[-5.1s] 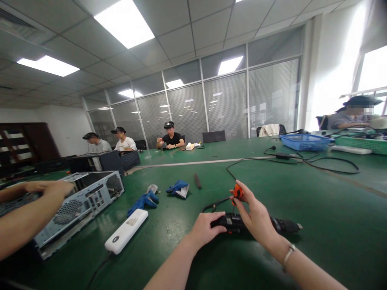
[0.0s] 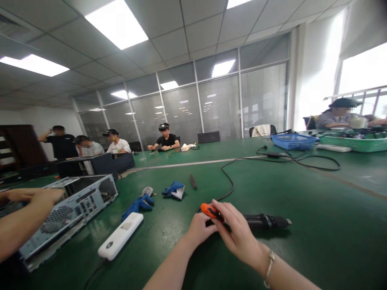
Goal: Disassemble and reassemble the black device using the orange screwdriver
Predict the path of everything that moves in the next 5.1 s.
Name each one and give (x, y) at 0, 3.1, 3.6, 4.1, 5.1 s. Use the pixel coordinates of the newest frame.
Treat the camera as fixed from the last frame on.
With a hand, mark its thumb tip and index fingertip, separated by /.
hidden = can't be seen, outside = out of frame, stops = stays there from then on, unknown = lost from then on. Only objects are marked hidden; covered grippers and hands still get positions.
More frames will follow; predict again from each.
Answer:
orange and black screwdriver: (215, 214) (251, 256) stops
black corded electric driver body: hidden hidden hidden (354, 201) (376, 214)

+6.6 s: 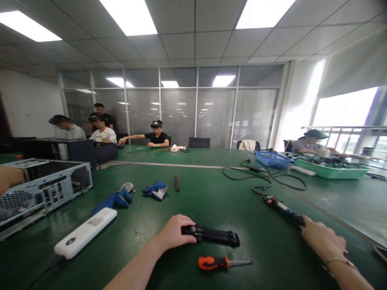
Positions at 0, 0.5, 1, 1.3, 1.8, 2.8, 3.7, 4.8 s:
orange and black screwdriver: (220, 263) (220, 263) (220, 263) (220, 263) (220, 263) (220, 263) (220, 263) (212, 253)
black corded electric driver body: (302, 221) (244, 212) (221, 219) (222, 218) (223, 218) (220, 218) (218, 218) (218, 229)
black plastic housing cover: (210, 235) (211, 236) (211, 237) (211, 236) (211, 235) (208, 214) (206, 214) (209, 224)
left hand: (197, 244)/(198, 227) (196, 246)/(198, 227) (197, 249)/(198, 228) (197, 248)/(199, 228) (197, 248)/(198, 228) (190, 218)/(197, 209) (189, 220)/(194, 206) (196, 234)/(199, 215)
right hand: (299, 222)/(296, 218) (249, 219)/(242, 208) (226, 223)/(216, 212) (226, 223)/(219, 212) (225, 227)/(223, 225) (221, 219)/(216, 209) (219, 221)/(215, 211) (212, 256)/(208, 254)

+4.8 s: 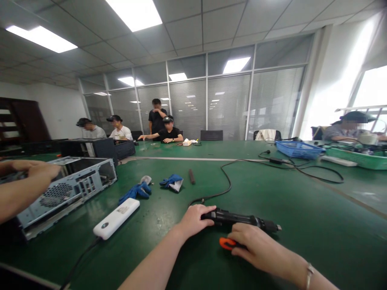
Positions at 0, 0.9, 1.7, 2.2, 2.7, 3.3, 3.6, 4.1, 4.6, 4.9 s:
orange and black screwdriver: (233, 244) (226, 210) (221, 208) (225, 210) (224, 207) (225, 209) (226, 210) (224, 208) (227, 205) (226, 205)
right hand: (234, 247)/(229, 244) (225, 216)/(221, 203) (223, 216)/(220, 200) (226, 215)/(221, 201) (227, 216)/(224, 200) (226, 215)/(223, 200) (226, 215)/(224, 201) (227, 216)/(224, 200) (229, 213)/(230, 194) (229, 214)/(228, 195)

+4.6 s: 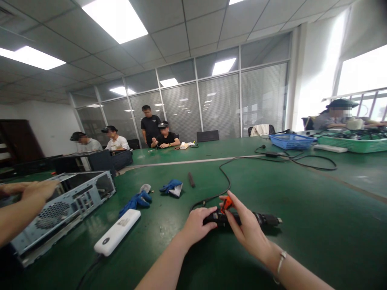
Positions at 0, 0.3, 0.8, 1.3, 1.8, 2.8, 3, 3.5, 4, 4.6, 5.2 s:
orange and black screwdriver: (226, 205) (226, 205) (225, 206) (232, 198) (229, 199) (231, 199) (230, 199) (231, 196) (222, 194) (227, 199) (225, 199)
black corded electric driver body: (241, 219) (241, 220) (241, 221) (248, 225) stops
black plastic housing cover: (225, 217) (225, 217) (224, 220) (232, 223) (233, 222) (232, 224) (234, 224) (234, 222) (230, 225) stops
left hand: (217, 228)/(218, 209) (217, 228)/(218, 209) (219, 236)/(219, 211) (224, 243)/(224, 214) (225, 243)/(224, 215) (227, 243)/(225, 215) (227, 242)/(226, 215) (226, 241)/(225, 215) stops
right hand: (229, 213)/(227, 194) (229, 214)/(225, 195) (229, 215)/(226, 195) (235, 203)/(234, 185) (233, 206)/(229, 188) (231, 206)/(230, 189) (232, 204)/(231, 188) (230, 201)/(231, 184) (222, 199)/(218, 181) (226, 202)/(222, 186) (224, 203)/(221, 186)

